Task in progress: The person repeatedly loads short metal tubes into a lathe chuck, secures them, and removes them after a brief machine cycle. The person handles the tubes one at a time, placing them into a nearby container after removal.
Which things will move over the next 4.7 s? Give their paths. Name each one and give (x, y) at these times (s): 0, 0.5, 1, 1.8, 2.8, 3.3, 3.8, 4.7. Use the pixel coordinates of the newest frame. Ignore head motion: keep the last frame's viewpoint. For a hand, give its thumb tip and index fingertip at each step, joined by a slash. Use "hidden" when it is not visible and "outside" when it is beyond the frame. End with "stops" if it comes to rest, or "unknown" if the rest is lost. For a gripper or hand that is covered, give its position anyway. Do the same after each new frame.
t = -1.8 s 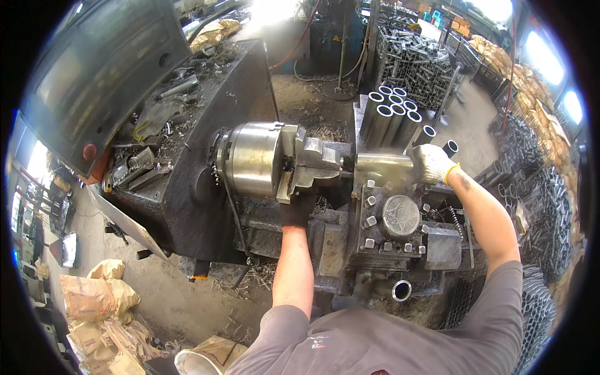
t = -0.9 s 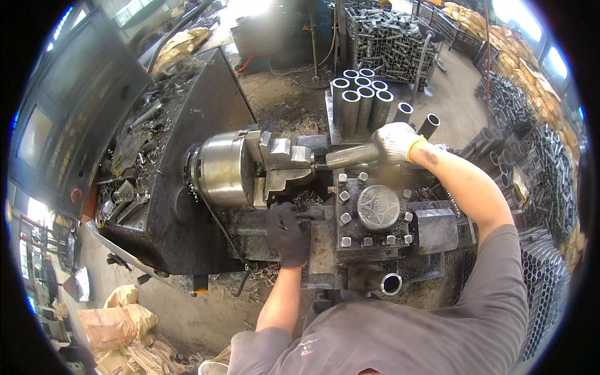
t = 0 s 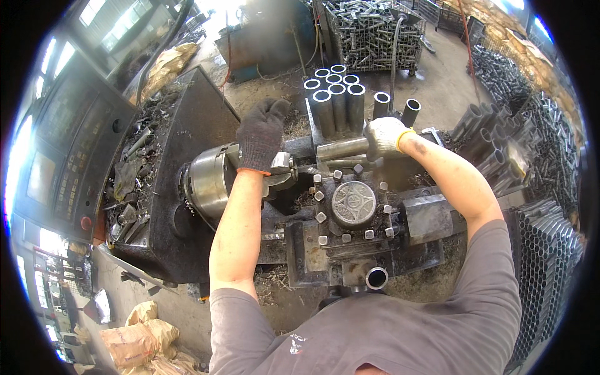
short steel tube: (345, 148) (320, 162) (323, 165) (294, 171) (294, 171) (294, 171) hidden hidden
short steel tube: hidden hidden hidden hidden (415, 307) (332, 351) outside outside
left hand: (292, 114)/(288, 112) (258, 222)/(257, 218) (198, 305)/(212, 305) (200, 303)/(211, 303) (136, 220)/(110, 203) (322, 334)/(312, 327) outside outside
right hand: (372, 156)/(376, 145) (350, 168)/(353, 156) (345, 170)/(348, 160) (341, 163)/(333, 151) (402, 304)/(386, 301) (330, 354)/(315, 347) outside outside

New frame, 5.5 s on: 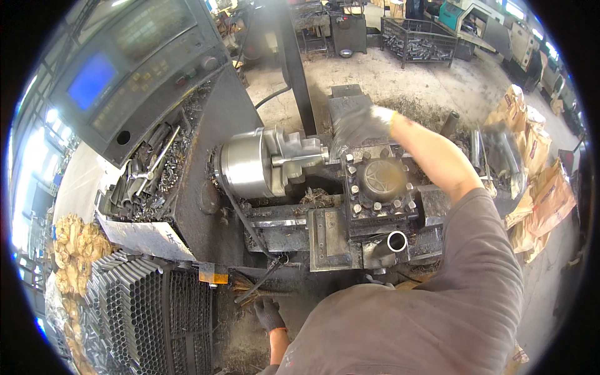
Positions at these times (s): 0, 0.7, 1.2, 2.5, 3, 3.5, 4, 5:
short steel tube: (387, 247) (387, 247) (387, 247) (346, 132) (332, 155) (320, 154) (320, 154) hidden
short steel tube: (319, 155) (338, 152) (353, 150) hidden hidden hidden hidden hidden
left hand: (264, 297)/(265, 298) (330, 169)/(329, 143) (329, 162)/(328, 140) (233, 277)/(233, 270) (212, 286)/(217, 284) (204, 259)/(188, 255) (209, 96)/(187, 78) outside
right hand: (356, 126)/(348, 127) (339, 162)/(328, 152) (364, 160)/(366, 152) (383, 140)/(378, 133) (340, 159)/(330, 146) (403, 177)/(389, 157) (392, 261)/(386, 249) (237, 358)/(235, 356)

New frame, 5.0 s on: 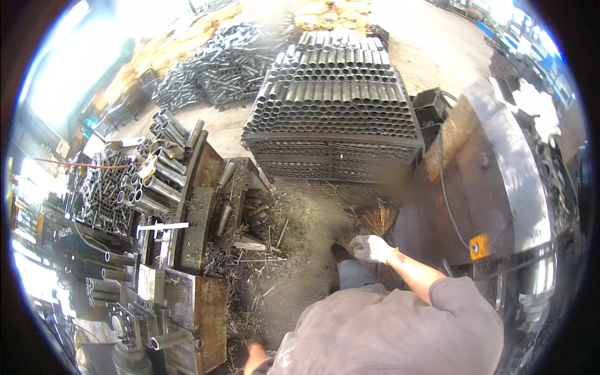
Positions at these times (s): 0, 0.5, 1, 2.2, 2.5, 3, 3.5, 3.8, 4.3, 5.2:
short steel tube: hidden hidden hidden (192, 349) (160, 370) (162, 355) (158, 360) stops
short steel tube: hidden hidden hidden (157, 321) (149, 320) (165, 342) stops
left hand: (264, 327)/(261, 330) (283, 287)/(282, 290) (301, 294)/(298, 301) (218, 345)/(199, 345) (182, 356)/(179, 357) (178, 343)/(167, 344) outside outside outside outside/(300, 373)
right hand: (357, 251)/(353, 243) (277, 114)/(287, 101) (282, 105)/(285, 104) (199, 313)/(187, 301) (188, 317)/(179, 316) (191, 334)/(190, 329) (157, 298)/(150, 292) (119, 304)/(111, 295) (118, 302)/(111, 296) (119, 313)/(111, 303)

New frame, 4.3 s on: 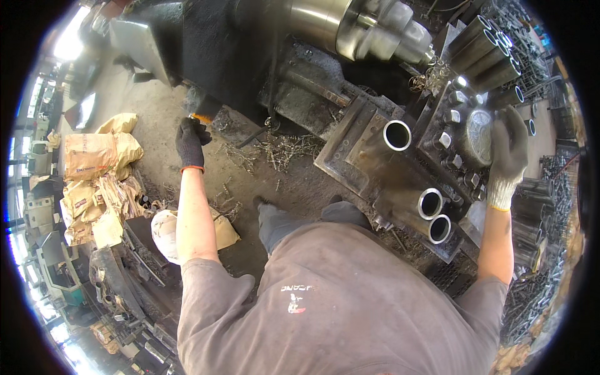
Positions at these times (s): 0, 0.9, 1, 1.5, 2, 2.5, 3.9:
short steel tube: (427, 55) (427, 55) (427, 55) (427, 55) (427, 55) hidden (461, 94)
left hand: (185, 120)/(193, 119) (259, 221)/(260, 222) (256, 212)/(258, 213) (253, 213)/(254, 210) (281, 141)/(281, 124) (431, 66)/(439, 48) (414, 77)/(424, 52)
right hand: (499, 123)/(507, 108) (490, 117)/(501, 101) (478, 99)/(490, 80) (454, 56)/(448, 56) (438, 71)/(444, 67) (429, 82)/(429, 82) (457, 116)/(450, 96)

